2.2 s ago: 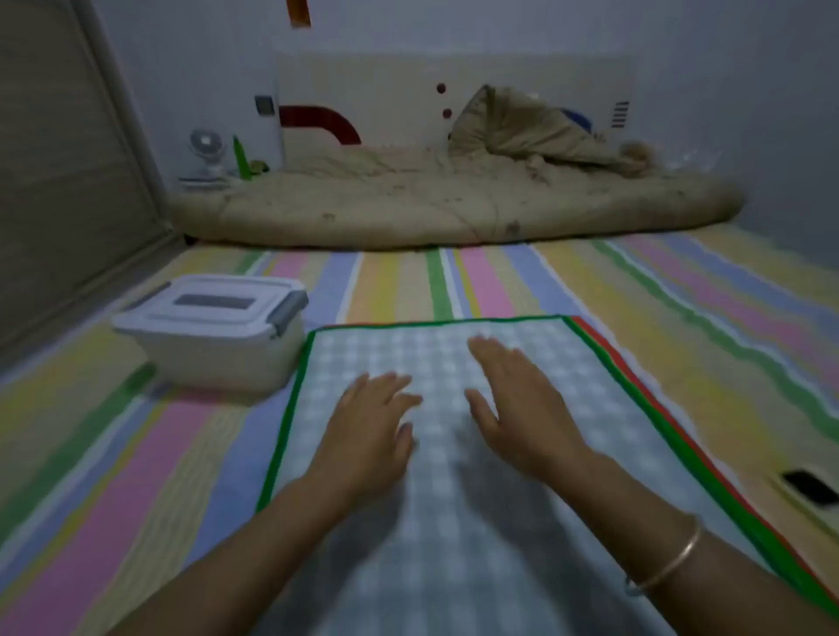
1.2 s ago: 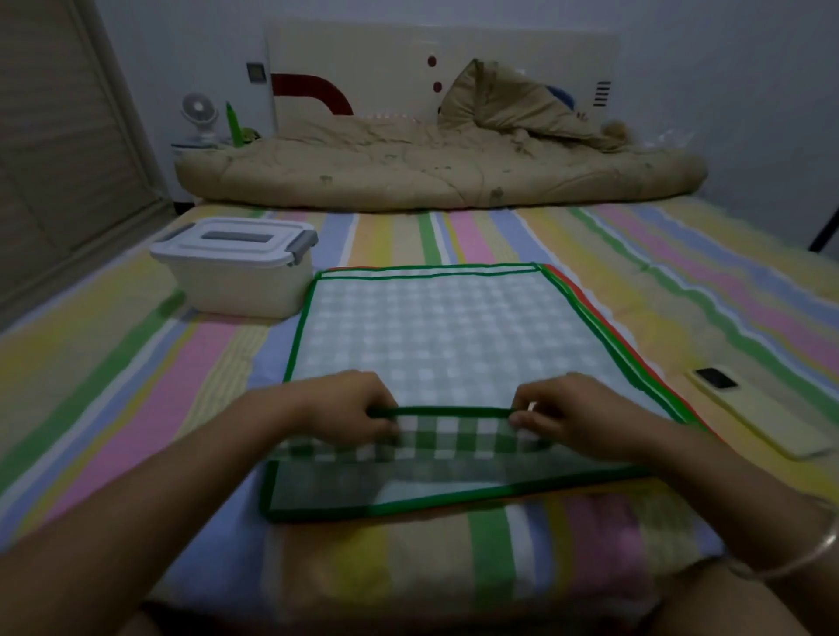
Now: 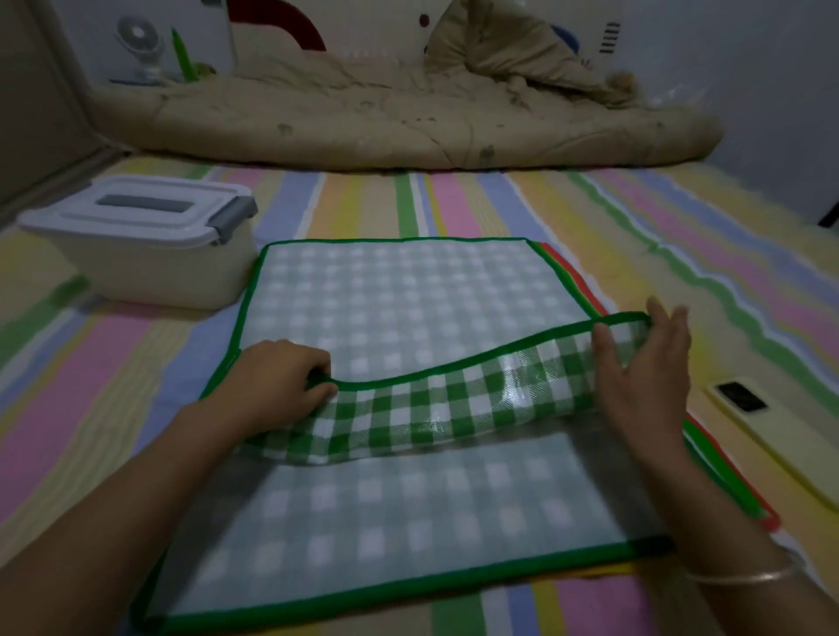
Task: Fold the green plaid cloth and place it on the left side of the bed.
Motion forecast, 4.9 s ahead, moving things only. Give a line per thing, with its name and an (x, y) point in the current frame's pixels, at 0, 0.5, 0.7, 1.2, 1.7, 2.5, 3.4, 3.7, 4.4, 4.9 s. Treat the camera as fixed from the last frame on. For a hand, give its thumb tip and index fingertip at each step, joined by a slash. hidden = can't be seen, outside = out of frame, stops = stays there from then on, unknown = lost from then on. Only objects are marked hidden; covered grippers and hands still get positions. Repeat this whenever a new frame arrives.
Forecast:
green plaid cloth: (422, 367) (427, 373) (427, 371) (414, 358) (404, 363) (410, 363) (429, 385) (425, 392) stops
left hand: (339, 381)/(322, 381) (324, 372)/(308, 373) (315, 370)/(301, 374) (312, 372)/(298, 377) (261, 357)/(246, 346) (313, 416)/(306, 358) (391, 383)/(401, 377) (395, 352)/(401, 349) (405, 365)/(409, 344) (411, 322)/(407, 323)
right hand: (602, 323)/(649, 300) (620, 367)/(629, 348) (598, 373)/(614, 332) (513, 342)/(524, 302) (431, 403)/(437, 351) (503, 398)/(511, 347) (520, 385)/(537, 363) (445, 317)/(439, 295) (444, 259)/(437, 240) (465, 316)/(452, 310)

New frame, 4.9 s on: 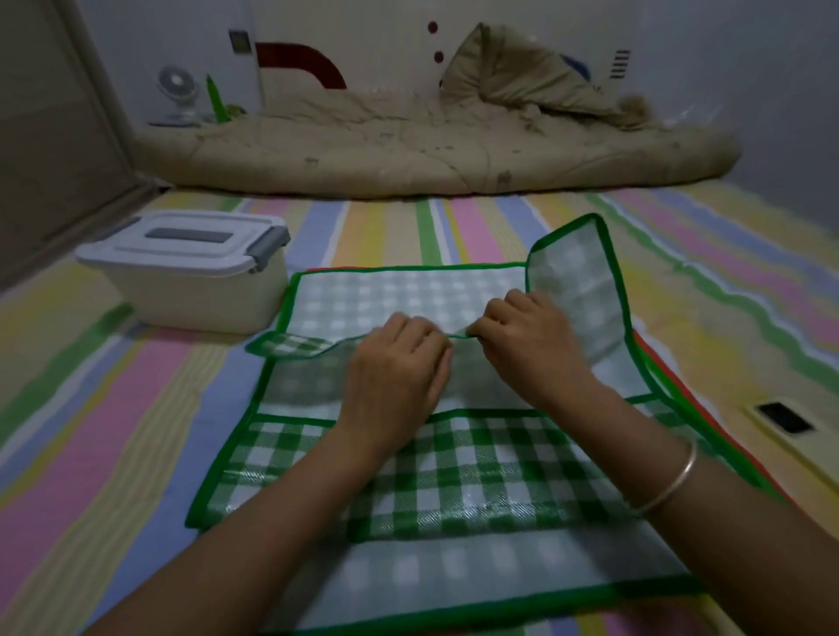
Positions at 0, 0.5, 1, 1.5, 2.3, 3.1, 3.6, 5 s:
green plaid cloth: (452, 413) (464, 402) (464, 411) (446, 419) (449, 425) (446, 427) (434, 420) (463, 394)
left hand: (442, 345)/(437, 345) (377, 343)/(399, 327) (395, 352)/(417, 328) (404, 413)/(413, 379) (423, 370)/(418, 331) (344, 359)/(327, 346) (497, 521)/(496, 463) (437, 359)/(419, 362)
right hand: (493, 338)/(480, 332) (536, 329)/(519, 316) (552, 348)/(545, 354) (475, 389)/(475, 350) (478, 397)/(478, 360) (538, 377)/(553, 339) (547, 367)/(563, 329) (485, 336)/(497, 342)

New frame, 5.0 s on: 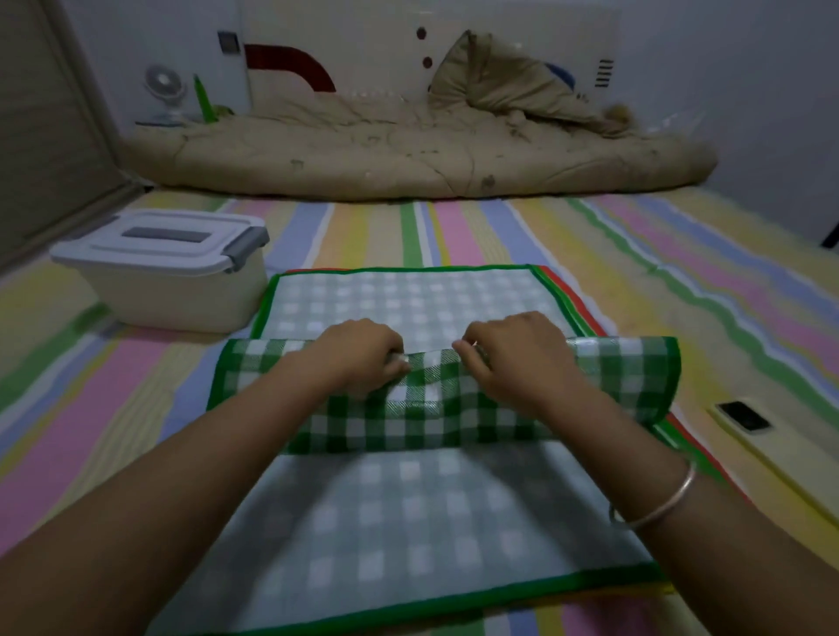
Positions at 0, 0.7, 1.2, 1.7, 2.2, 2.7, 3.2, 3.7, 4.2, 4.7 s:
green plaid cloth: (435, 393) (426, 410) (443, 410) (414, 408) (433, 414) (428, 409) (423, 408) (455, 417) (478, 382) (371, 415)
left hand: (410, 359)/(394, 362) (396, 365)/(401, 366) (436, 410)/(435, 367) (349, 378)/(353, 329) (415, 416)/(417, 369) (415, 417)/(416, 368) (414, 414)/(405, 367) (456, 447)/(438, 375) (492, 460)/(468, 385) (264, 418)/(286, 414)
right hand: (455, 336)/(468, 342) (461, 378)/(456, 346) (456, 383)/(448, 348) (455, 385)/(447, 350) (492, 386)/(488, 351) (538, 355)/(534, 361) (508, 436)/(499, 451) (534, 423)/(528, 408) (507, 391)/(498, 372) (409, 454)/(397, 386)

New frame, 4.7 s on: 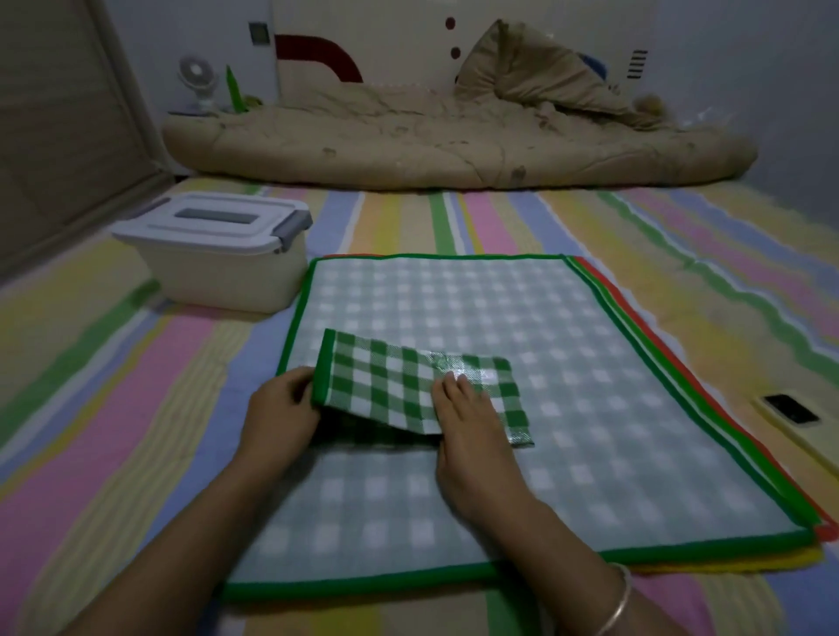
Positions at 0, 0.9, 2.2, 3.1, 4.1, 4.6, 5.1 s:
green plaid cloth: (417, 391) (415, 399) (432, 405) (438, 399) (368, 417) (383, 413) (280, 335)
left hand: (315, 390)/(337, 386) (331, 386)/(320, 358) (423, 423)/(411, 357) (433, 450)/(425, 370) (356, 408)/(362, 364) (355, 419)/(356, 384) (228, 358)/(245, 340)
right hand: (453, 430)/(443, 364) (427, 391)/(423, 353) (516, 374)/(527, 367) (490, 354)/(468, 371) (379, 392)/(377, 362) (405, 391)/(425, 365) (305, 354)/(326, 331)

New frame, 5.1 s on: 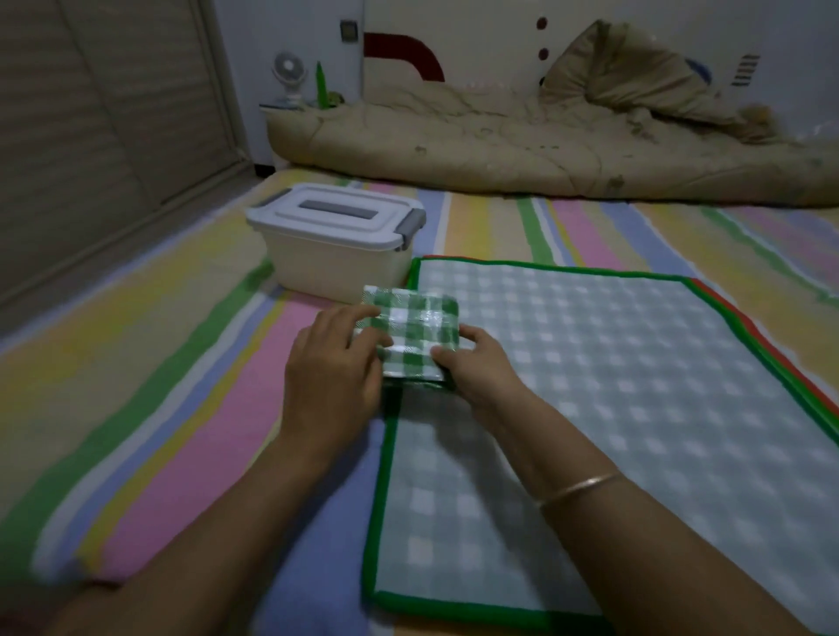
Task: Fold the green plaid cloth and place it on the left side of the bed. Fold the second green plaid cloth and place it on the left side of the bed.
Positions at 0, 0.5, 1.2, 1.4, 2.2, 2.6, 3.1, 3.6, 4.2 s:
green plaid cloth: (410, 336) (329, 320) (331, 307) stops
green plaid cloth: (577, 387) (577, 387) (577, 387) (577, 387) (577, 387) (564, 388) (554, 387) (556, 385) (556, 393)
left hand: (368, 355)/(381, 339) (316, 376)/(290, 317) (380, 394)/(396, 352) (461, 423)/(481, 400) (584, 572)/(590, 512) (535, 523)/(549, 528) (520, 447)/(489, 428) (510, 412)/(494, 407) (594, 479)/(579, 412)
right hand: (428, 357)/(443, 335) (345, 326)/(351, 328) (418, 363)/(431, 324) (495, 405)/(488, 374) outside/(624, 514) (684, 541)/(695, 529) (658, 454)/(634, 397) (645, 422)/(652, 419) (638, 425)/(638, 418)

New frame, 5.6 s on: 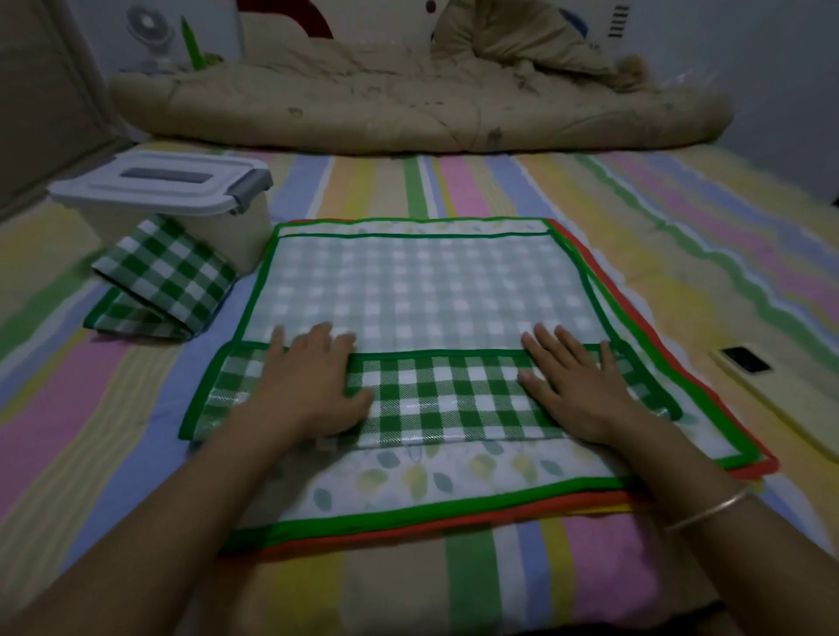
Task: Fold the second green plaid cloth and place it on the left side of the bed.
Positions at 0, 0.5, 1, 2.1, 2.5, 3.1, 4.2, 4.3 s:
green plaid cloth: (426, 341) (417, 323) (434, 336) (427, 330) (424, 347) (418, 355) stops
left hand: (378, 382)/(360, 323) (438, 373)/(436, 335) (437, 376)/(434, 339) (441, 376)/(420, 319) (437, 364)/(414, 392) (367, 367)/(369, 330) (373, 383)/(368, 328) (372, 384)/(368, 328)
right hand: (522, 369)/(525, 328) (484, 284)/(477, 267) (426, 267)/(431, 229) (450, 236)/(456, 222) (464, 342)/(456, 329) (449, 350)/(444, 329) (442, 297)/(438, 297) (414, 290)/(405, 274)

